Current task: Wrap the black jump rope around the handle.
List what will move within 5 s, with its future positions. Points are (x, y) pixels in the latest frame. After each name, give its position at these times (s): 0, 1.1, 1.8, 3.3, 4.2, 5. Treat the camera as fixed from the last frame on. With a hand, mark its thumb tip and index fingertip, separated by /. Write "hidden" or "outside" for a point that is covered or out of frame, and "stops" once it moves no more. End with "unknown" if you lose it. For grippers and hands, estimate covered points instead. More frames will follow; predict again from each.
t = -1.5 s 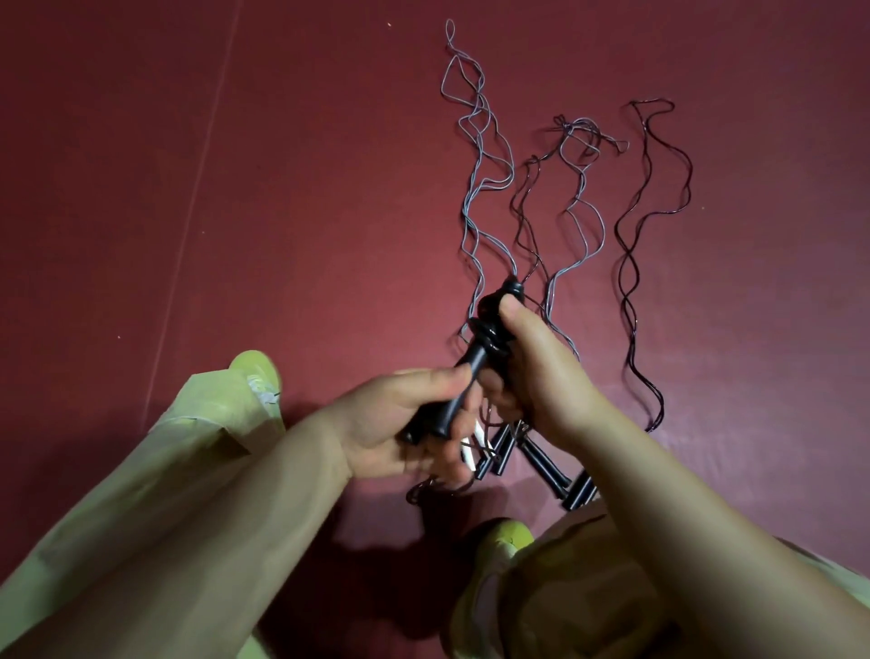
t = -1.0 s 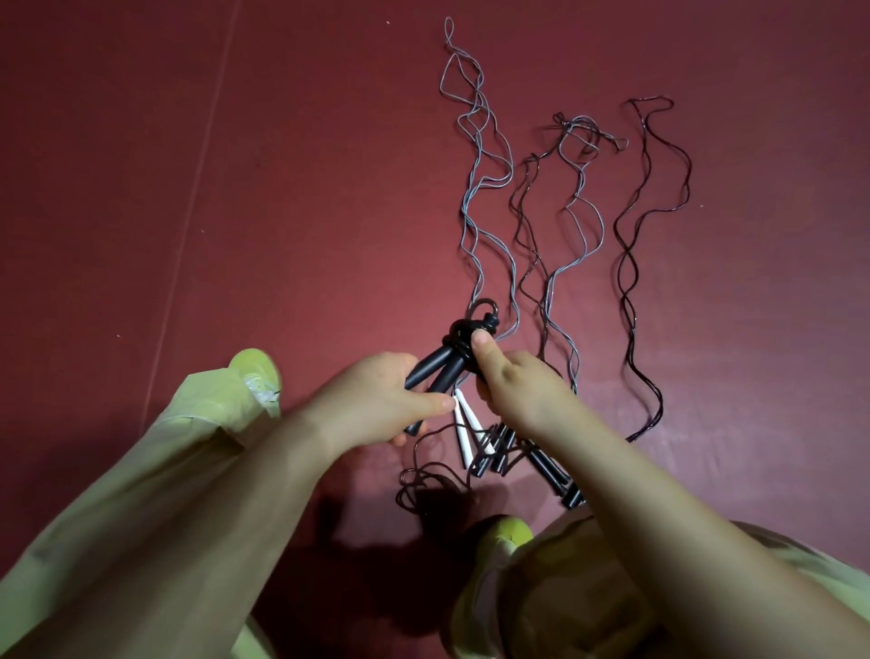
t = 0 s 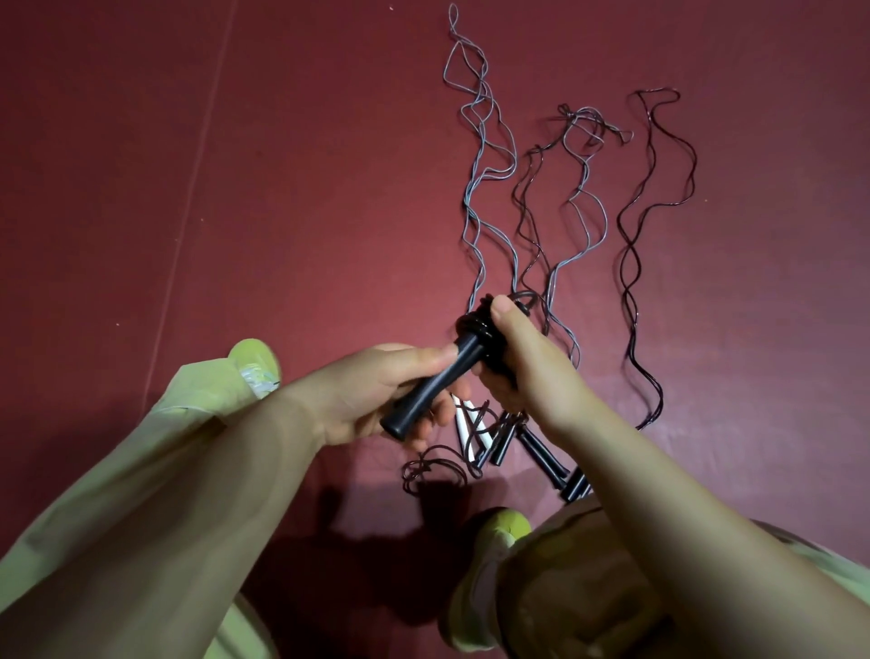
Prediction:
black jump rope with black handles: (466, 353) (457, 345) (457, 331) (456, 340) (483, 351) (474, 337)
left hand: (469, 354)/(468, 397) (465, 380)/(423, 379) (432, 321)/(437, 381) (439, 327)/(454, 385) (467, 334)/(501, 437) (452, 339)/(444, 377)
right hand: (488, 298)/(468, 359) (475, 309)/(468, 369) (479, 313)/(486, 375) (491, 312)/(507, 388) (498, 330)/(480, 368) (478, 319)/(483, 387)

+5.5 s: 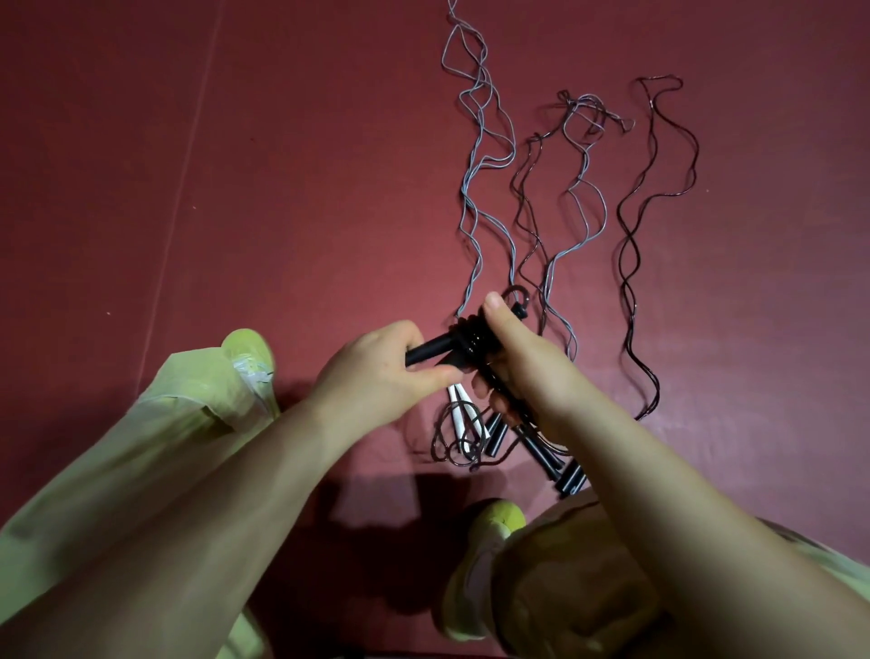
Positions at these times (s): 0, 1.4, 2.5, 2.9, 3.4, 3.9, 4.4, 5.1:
black jump rope with black handles: (465, 342) (459, 335) (463, 332) (467, 313) (458, 309) (468, 334) (470, 318) (479, 319)
left hand: (459, 361)/(413, 360) (456, 340)/(438, 374) (453, 363)/(416, 346) (447, 308)/(468, 369) (438, 309)/(440, 355) (458, 352)/(417, 357) (466, 349)/(419, 357) (454, 321)/(460, 380)
right hand: (477, 291)/(452, 371) (486, 309)/(478, 380) (470, 315)/(475, 364) (479, 295)/(470, 344) (484, 301)/(477, 361) (473, 305)/(477, 351) (478, 304)/(467, 347) (492, 302)/(491, 379)

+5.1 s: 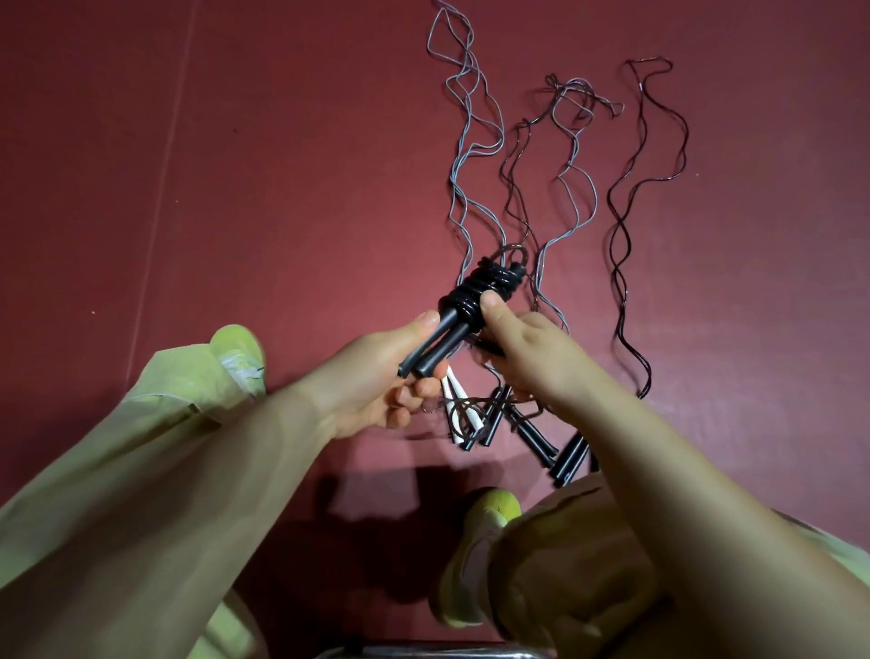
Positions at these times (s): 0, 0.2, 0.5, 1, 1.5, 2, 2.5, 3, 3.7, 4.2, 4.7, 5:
black jump rope with black handles: (465, 307) (466, 302) (470, 323) (481, 325) (462, 331) (459, 326) (459, 332) (458, 336) (457, 329) (460, 327) (476, 331) (464, 343)
left hand: (440, 310)/(447, 369) (443, 308)/(442, 352) (452, 341)/(425, 349) (444, 306)/(493, 404) (440, 319)/(453, 381) (447, 328)/(428, 374) (461, 356)/(415, 361) (469, 373)/(428, 373) (440, 313)/(453, 381) (454, 336)/(409, 369) (457, 340)/(470, 383) (440, 310)/(466, 406)
right hand: (478, 289)/(479, 367) (477, 287)/(500, 364) (473, 284)/(459, 353) (484, 309)/(476, 346) (464, 300)/(462, 371) (464, 307)/(464, 391) (464, 298)/(451, 353) (461, 304)/(461, 372) (475, 298)/(487, 399) (473, 298)/(465, 376) (484, 305)/(490, 348) (467, 325)/(486, 358)

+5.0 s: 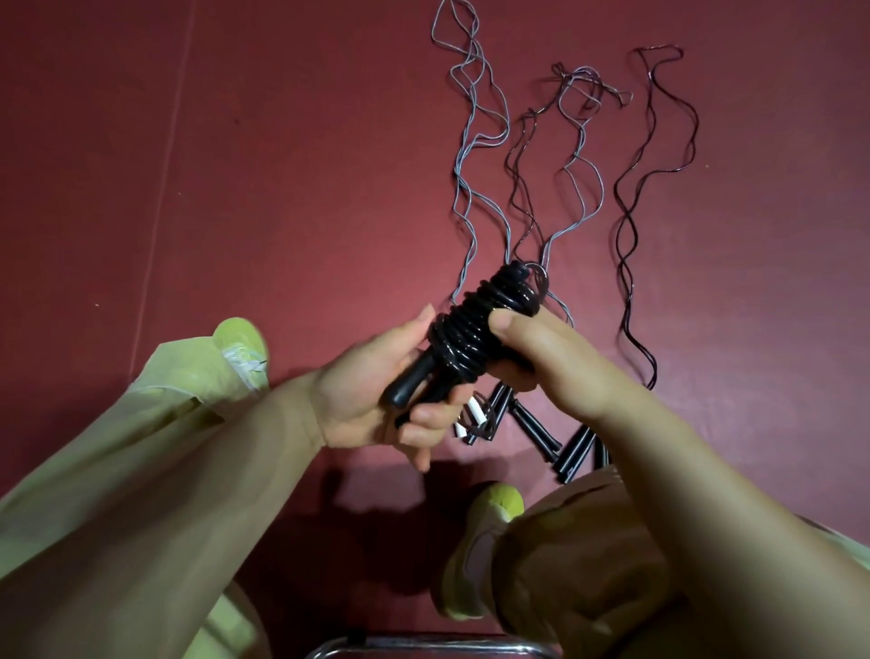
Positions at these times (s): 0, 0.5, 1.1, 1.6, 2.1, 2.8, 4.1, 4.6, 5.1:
black jump rope with black handles: (468, 337) (458, 315) (464, 344) (469, 347) (461, 351) (457, 359) (446, 324) (481, 333) (488, 337)
left hand: (443, 303)/(469, 402) (447, 293)/(447, 365) (477, 374)/(447, 379) (440, 303)/(461, 410) (468, 333)/(440, 399) (454, 332)/(479, 400) (464, 341)/(441, 350) (467, 302)/(498, 364) (487, 327)/(473, 362)
right hand: (470, 319)/(489, 352) (476, 291)/(494, 380) (470, 308)/(503, 351) (475, 303)/(483, 351) (470, 320)/(500, 390) (471, 340)/(502, 366) (473, 303)/(470, 373) (502, 296)/(491, 359) (507, 303)/(486, 365)

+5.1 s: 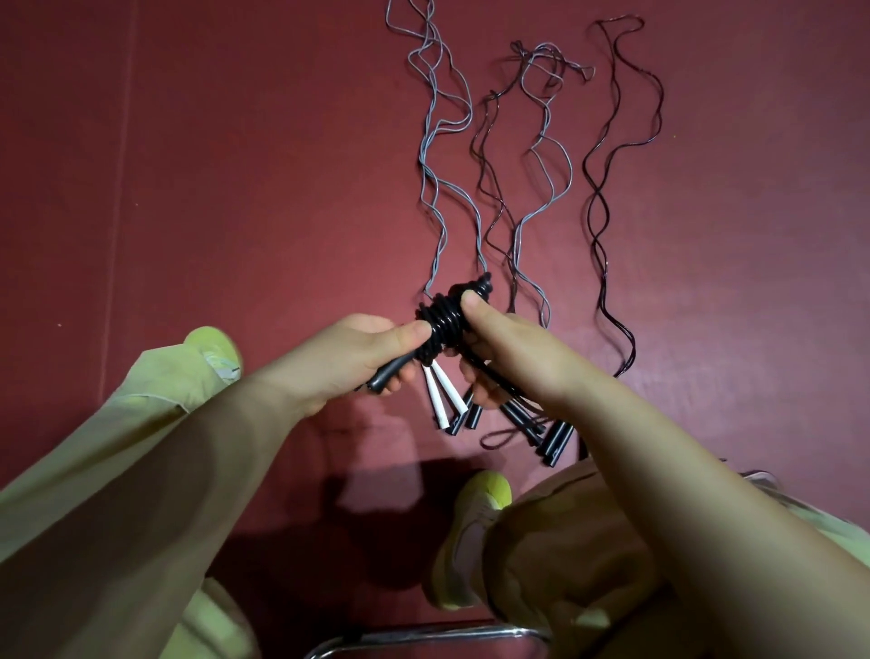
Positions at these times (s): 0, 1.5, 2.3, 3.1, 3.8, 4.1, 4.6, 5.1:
black jump rope with black handles: (439, 326) (436, 328) (437, 334) (432, 329) (431, 334) (424, 346) (423, 334) (418, 339)
left hand: (434, 316)/(426, 353) (433, 314)/(411, 368) (415, 324)/(458, 404) (423, 329)/(412, 386) (441, 359)/(394, 360) (428, 348)/(434, 376) (427, 336)/(412, 358) (438, 369)/(391, 344)
right hand: (454, 290)/(442, 355) (444, 300)/(457, 347) (467, 309)/(474, 339) (449, 296)/(452, 379) (445, 299)/(449, 372) (441, 324)/(444, 367) (439, 313)/(450, 375) (432, 312)/(449, 366)

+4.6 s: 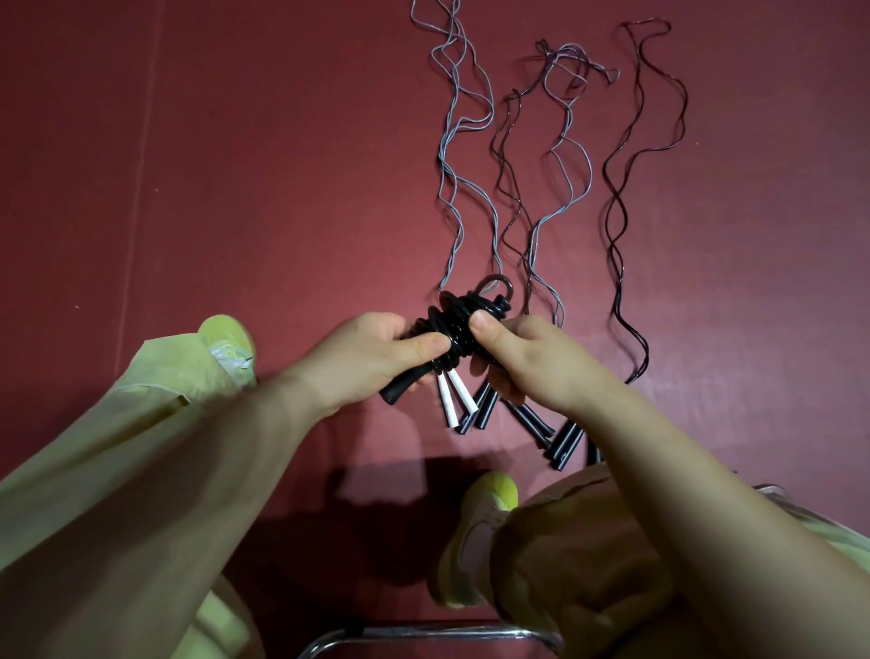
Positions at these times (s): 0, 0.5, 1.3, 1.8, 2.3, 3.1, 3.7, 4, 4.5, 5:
black jump rope with black handles: (449, 333) (443, 337) (455, 313) (448, 323) (435, 330) (421, 321) (431, 335) (433, 335) (436, 372) (436, 376)
left hand: (452, 335)/(435, 356) (462, 368)/(415, 341) (441, 297)/(439, 347) (440, 330)/(429, 348) (446, 354)/(457, 287) (440, 355)/(436, 312) (461, 317)/(444, 313) (453, 346)/(444, 313) (461, 380)/(471, 331) (463, 385)/(476, 324)
right hand: (470, 312)/(473, 375) (459, 311)/(474, 366) (475, 291)/(470, 356) (462, 306)/(462, 361) (470, 326)/(472, 361) (474, 326)/(469, 321) (468, 310)/(473, 305) (464, 322)/(474, 325) (460, 348)/(476, 351) (458, 338)/(462, 345)

